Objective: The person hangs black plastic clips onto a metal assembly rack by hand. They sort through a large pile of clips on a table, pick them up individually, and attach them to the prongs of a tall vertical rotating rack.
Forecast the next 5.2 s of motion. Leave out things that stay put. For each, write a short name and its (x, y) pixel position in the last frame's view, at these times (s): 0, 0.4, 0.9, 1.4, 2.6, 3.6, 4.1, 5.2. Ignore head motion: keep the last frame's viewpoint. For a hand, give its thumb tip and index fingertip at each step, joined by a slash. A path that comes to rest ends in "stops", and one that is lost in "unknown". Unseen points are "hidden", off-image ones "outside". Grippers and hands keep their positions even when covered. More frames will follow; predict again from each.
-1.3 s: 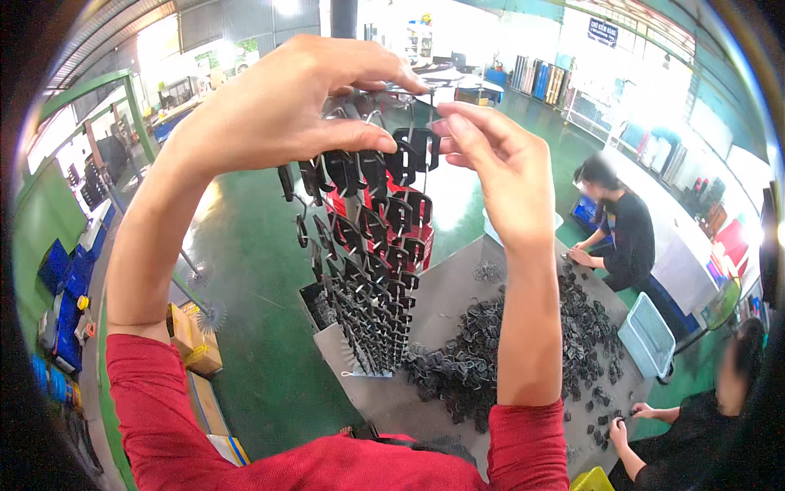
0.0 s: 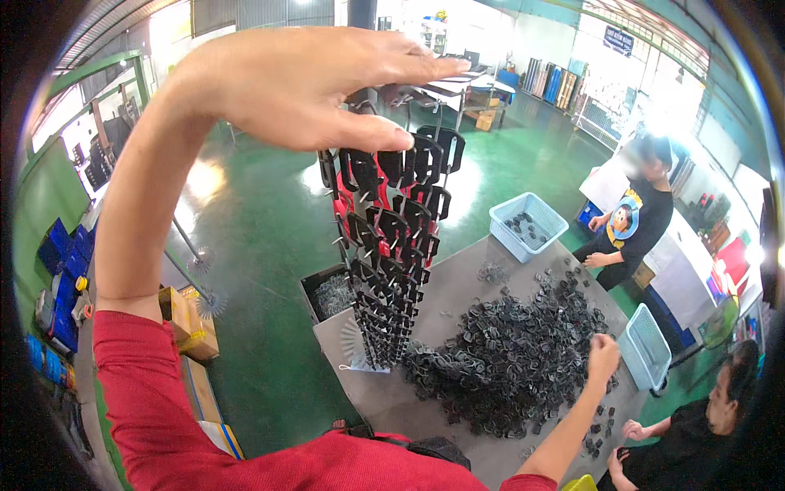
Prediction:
tall metal pronged rack: (374, 233) (370, 235) (387, 254) (401, 270) (382, 230) (344, 240) (344, 236) (354, 236)
chain of black plastic clips: (438, 209) (438, 209) (490, 305) hidden hidden hidden hidden hidden
left hand: (397, 133)/(457, 73) (389, 155)/(446, 89) unknown
right hand: (600, 334)/(604, 329) (513, 168)/(506, 142) (563, 151)/(551, 152) (593, 299)/(594, 291) (490, 137)/(481, 129) (633, 278)/(629, 275) (502, 182)/(498, 160) (616, 308)/(614, 306)

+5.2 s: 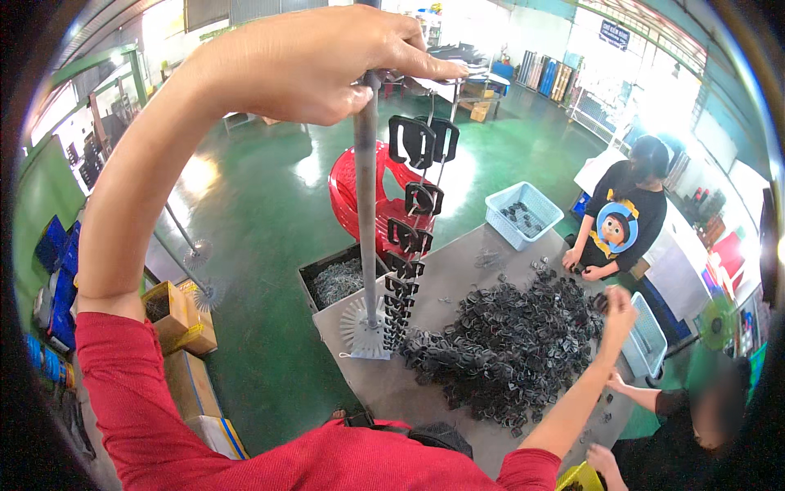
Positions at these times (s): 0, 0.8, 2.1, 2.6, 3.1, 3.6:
tall metal pronged rack: (367, 209) (377, 213) (386, 194) (374, 217) (374, 200) (370, 203)
chain of black plastic clips: (430, 203) (450, 220) hidden hidden hidden hidden
chain of black plastic clips: (401, 236) (401, 236) (425, 234) (413, 235) (411, 244) (416, 233)
left hand: (364, 82)/(469, 70) (390, 89)/(479, 97) (405, 95)/(482, 90) (410, 80)/(459, 83) (383, 88)/(464, 79) (373, 80)/(480, 75)
right hand: (612, 291)/(610, 289) (476, 117)/(465, 110) (490, 124)/(430, 118) (488, 100)/(461, 141) (492, 111)/(459, 161) (480, 109)/(452, 141)

